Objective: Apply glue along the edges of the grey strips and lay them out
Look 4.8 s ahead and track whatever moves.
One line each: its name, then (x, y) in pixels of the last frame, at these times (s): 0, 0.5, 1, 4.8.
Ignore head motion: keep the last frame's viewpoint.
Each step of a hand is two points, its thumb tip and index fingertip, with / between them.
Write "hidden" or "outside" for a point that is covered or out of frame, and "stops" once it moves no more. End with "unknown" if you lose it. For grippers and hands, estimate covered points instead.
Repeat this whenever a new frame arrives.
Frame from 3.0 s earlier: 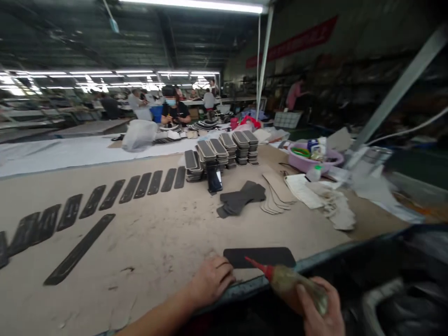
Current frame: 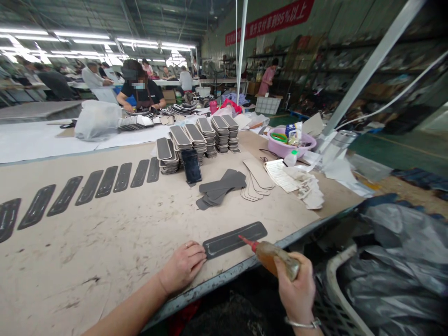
glue squeeze bottle with red nozzle: (276, 259) (286, 252) (291, 242) hidden
left hand: (204, 259)/(209, 259) (204, 259)/(210, 258) (204, 258)/(209, 258) (185, 198)/(187, 198)
right hand: (278, 258)/(288, 256) (288, 250)/(297, 250) (296, 240)/(305, 241) unknown

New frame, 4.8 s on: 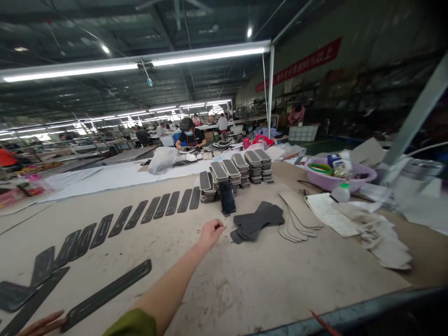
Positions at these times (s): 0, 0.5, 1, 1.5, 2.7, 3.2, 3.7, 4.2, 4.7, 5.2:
glue squeeze bottle with red nozzle: hidden hidden outside (264, 312) (280, 316) (280, 328) (339, 317) (299, 312) (339, 299) (351, 316)
long grey strip: hidden (255, 219) (260, 281) stops
left hand: (222, 227)/(224, 227) (235, 220)/(236, 221) (228, 308)/(236, 309) (229, 309)/(236, 310) (230, 310)/(235, 313) (230, 310)/(235, 312) stops

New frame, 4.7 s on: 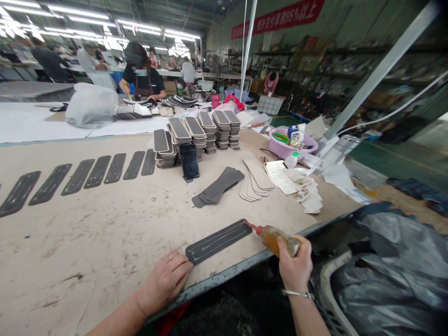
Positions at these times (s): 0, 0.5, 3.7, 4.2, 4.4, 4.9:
glue squeeze bottle with red nozzle: (278, 242) (283, 251) hidden hidden hidden (255, 275)
long grey strip: hidden hidden hidden (226, 182) (225, 193) (222, 240)
left hand: (187, 270)/(193, 269) (188, 269)/(194, 267) (185, 205)/(187, 204) (211, 189)/(210, 193) (204, 211)/(205, 211) (187, 264)/(195, 256)
right hand: (281, 238)/(291, 239) (287, 247)/(297, 249) unknown

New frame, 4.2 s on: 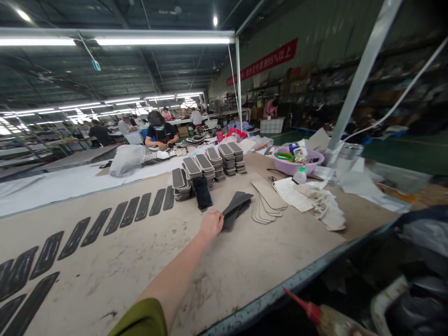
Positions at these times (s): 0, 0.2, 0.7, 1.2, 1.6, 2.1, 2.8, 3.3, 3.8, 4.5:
glue squeeze bottle with red nozzle: hidden hidden (275, 305) (239, 287) (260, 278) (299, 268) (242, 289) (263, 296) (299, 272) (294, 268)
long grey strip: (236, 207) (235, 217) (238, 267) stops
left hand: (222, 215)/(222, 220) (218, 237)/(218, 238) (207, 296)/(214, 287) (207, 294)/(215, 290) (208, 294)/(214, 290) (207, 295)/(214, 293) (208, 295)/(215, 292) (208, 296)/(214, 292) (208, 293)/(214, 291) (209, 291)/(214, 290)

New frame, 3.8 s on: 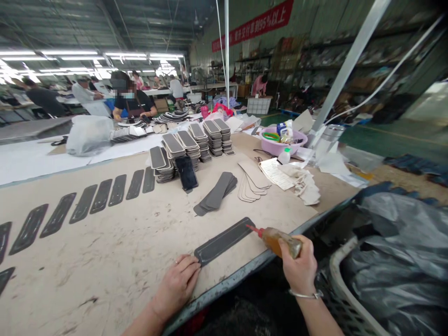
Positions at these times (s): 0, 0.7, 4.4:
left hand: (196, 269)/(202, 267) (197, 267)/(202, 266) (119, 244)/(116, 244)

